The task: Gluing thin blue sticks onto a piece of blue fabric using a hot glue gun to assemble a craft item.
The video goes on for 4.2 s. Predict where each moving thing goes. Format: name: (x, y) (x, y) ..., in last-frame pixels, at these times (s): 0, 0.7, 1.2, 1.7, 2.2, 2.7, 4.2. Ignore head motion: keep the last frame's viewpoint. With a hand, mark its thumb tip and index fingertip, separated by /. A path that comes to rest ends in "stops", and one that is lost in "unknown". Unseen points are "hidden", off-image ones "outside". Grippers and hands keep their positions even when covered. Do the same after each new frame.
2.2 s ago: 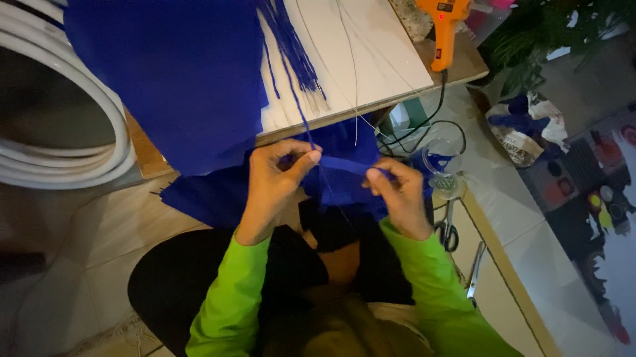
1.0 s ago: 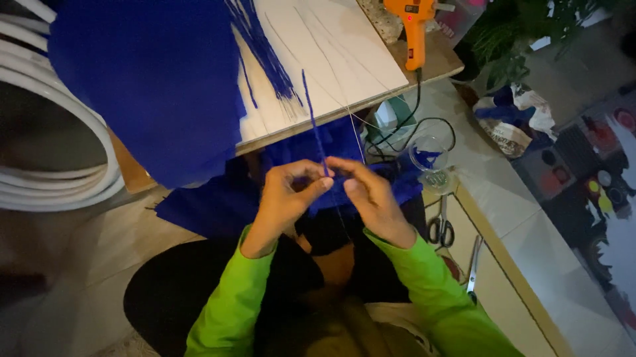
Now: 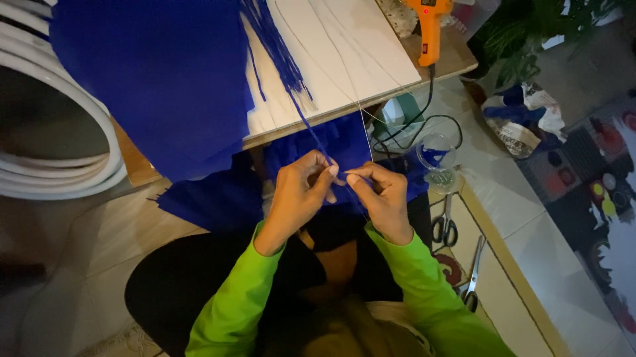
orange hot glue gun: (428, 13) (428, 13) (428, 13) (428, 13) (436, 7) (453, 172) (373, 199)
thin wire stick wrapped in blue: (325, 156) (330, 153) (324, 153) (309, 146) (306, 141) (289, 141) (297, 146)
narrow blue fabric strip: (346, 181) (348, 176) (340, 174) (344, 166) hidden hidden hidden
left hand: (335, 169)/(339, 174) (322, 165)/(329, 156) (330, 168)/(327, 172) (318, 162)/(316, 167) (316, 160)/(316, 163) (298, 152)/(296, 157) (302, 156)/(301, 159)
right hand: (348, 177)/(344, 178) (342, 178)/(343, 178) (339, 177)/(337, 177) (411, 137)/(413, 135) (424, 31)/(427, 32) (440, 188)/(445, 151) (360, 213)/(387, 216)

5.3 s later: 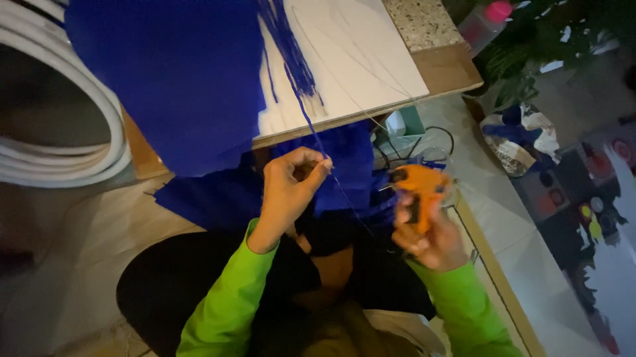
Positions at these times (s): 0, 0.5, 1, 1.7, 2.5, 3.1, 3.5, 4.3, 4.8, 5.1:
orange hot glue gun: (420, 188) (493, 48) (462, 34) stops
thin wire stick wrapped in blue: (322, 149) (324, 157) (317, 150) (321, 152) (325, 155) (324, 156) (327, 157) (322, 161) (332, 161) (328, 160)
left hand: (328, 162)/(325, 167) (332, 174)/(331, 177) (326, 168)/(325, 169) (333, 169)/(325, 171) (340, 165)/(332, 164) (340, 163)/(330, 169) (342, 171)/(340, 168) (340, 166)/(333, 172) (341, 174)/(346, 166) (341, 172)/(337, 167)
right hand: (439, 200)/(407, 203) (478, 61)/(480, 58) (462, 58)/(471, 49) (352, 176)/(342, 179) (362, 173)/(355, 181) (352, 179)/(347, 182) (360, 178)/(354, 186) (350, 177)/(345, 183) (358, 177)/(354, 187) (356, 178)/(349, 184)

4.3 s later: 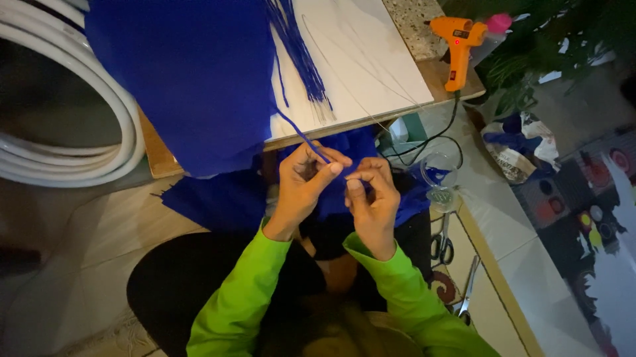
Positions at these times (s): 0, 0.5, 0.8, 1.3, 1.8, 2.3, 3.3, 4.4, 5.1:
narrow blue fabric strip: (348, 173) (351, 181) (348, 179) (347, 174) (351, 185) (348, 180) (355, 176) (351, 178) (349, 182)
left hand: (343, 163)/(335, 169) (343, 171)/(348, 163) (343, 170)/(339, 164) (344, 163)/(335, 168) (343, 170)/(345, 171) (339, 162)/(336, 177) (341, 162)/(344, 156) (339, 160)/(339, 156) (331, 157)/(331, 146)

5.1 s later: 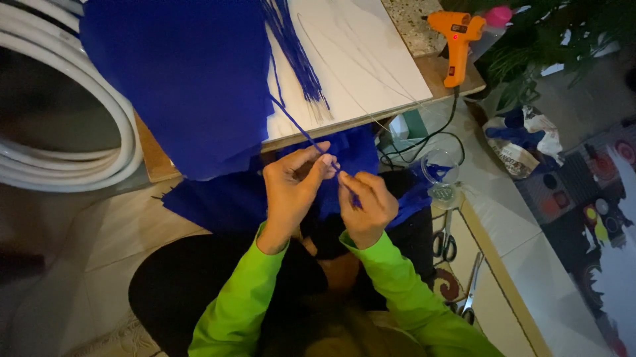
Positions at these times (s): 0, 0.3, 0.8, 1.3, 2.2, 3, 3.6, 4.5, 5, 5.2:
orange hot glue gun: (457, 36) (457, 36) (457, 36) (457, 36) (457, 36) (457, 36) (457, 36) (416, 197) (390, 195) (390, 196)
thin wire stick wrapped in blue: (324, 155) (326, 152) (326, 148) (334, 143) (334, 154) (335, 154) (330, 149) (305, 145) (313, 143) (314, 144)
narrow blue fabric strip: (347, 182) (345, 177) (339, 171) (346, 171) (349, 179) (345, 178) hidden hidden hidden hidden
left hand: (328, 157)/(328, 146) (333, 161)/(335, 160) (331, 160)/(334, 162) (338, 159)/(336, 158) (339, 166)/(337, 165) (338, 170)/(338, 167) (335, 168)/(336, 165) (314, 159)/(313, 158) (322, 162)/(320, 155) (324, 162)/(320, 154)
right hand: (345, 172)/(342, 174) (340, 171)/(340, 170) (346, 169)/(341, 170) (340, 173)/(342, 173) (338, 184)/(339, 180) (347, 179)/(346, 182) (495, 108)/(513, 94) (412, 222)/(411, 197) (384, 214)/(382, 207) (381, 214)/(382, 210)

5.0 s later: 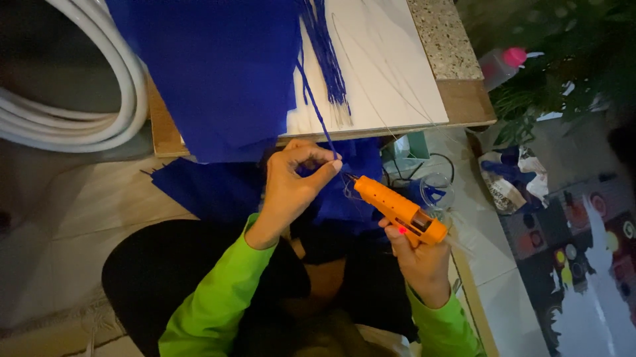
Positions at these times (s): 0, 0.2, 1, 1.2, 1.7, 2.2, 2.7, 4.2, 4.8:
orange hot glue gun: (399, 210) (399, 211) (399, 213) (402, 214) (402, 217) (402, 218) (420, 204) (484, 69) (491, 72)
left hand: (338, 167)/(336, 159) (340, 167)/(337, 158) (341, 167)/(338, 156) (340, 167)/(337, 158) (341, 168)/(338, 159) (339, 167)/(337, 158) (342, 163)/(337, 157) (339, 173)/(333, 169) (344, 178)/(340, 174)
right hand: (389, 229)/(388, 221) (386, 228)/(387, 223) (388, 231)/(397, 221) (390, 231)/(401, 222) (391, 235)/(402, 226) (393, 236)/(403, 229) (433, 215)/(403, 216) (465, 95)/(485, 85) (377, 179)/(342, 168)

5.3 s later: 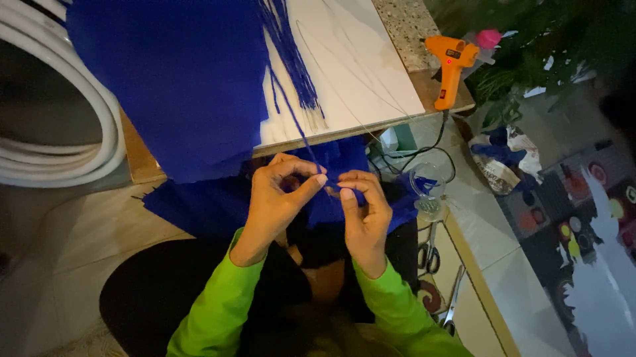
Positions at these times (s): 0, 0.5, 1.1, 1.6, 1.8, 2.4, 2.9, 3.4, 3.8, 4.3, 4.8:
left hand: (322, 178)/(319, 171) (323, 175)/(314, 173) (322, 185)/(322, 177) (324, 170)/(313, 170) (326, 173)/(319, 173) (325, 180)/(323, 172) (327, 169)/(318, 167) (328, 181)/(326, 173) (326, 173)/(322, 173) (327, 171)/(316, 176) (334, 182)/(332, 177)
right hand: (346, 185)/(339, 185) (346, 187)/(335, 189) (346, 187)/(340, 188) (334, 191)/(324, 189) (339, 188)/(328, 192) (342, 187)/(335, 188) (334, 185)/(325, 185) (341, 188)/(333, 189) (341, 182)/(332, 182) (335, 185)/(328, 184) (345, 188)/(341, 191)

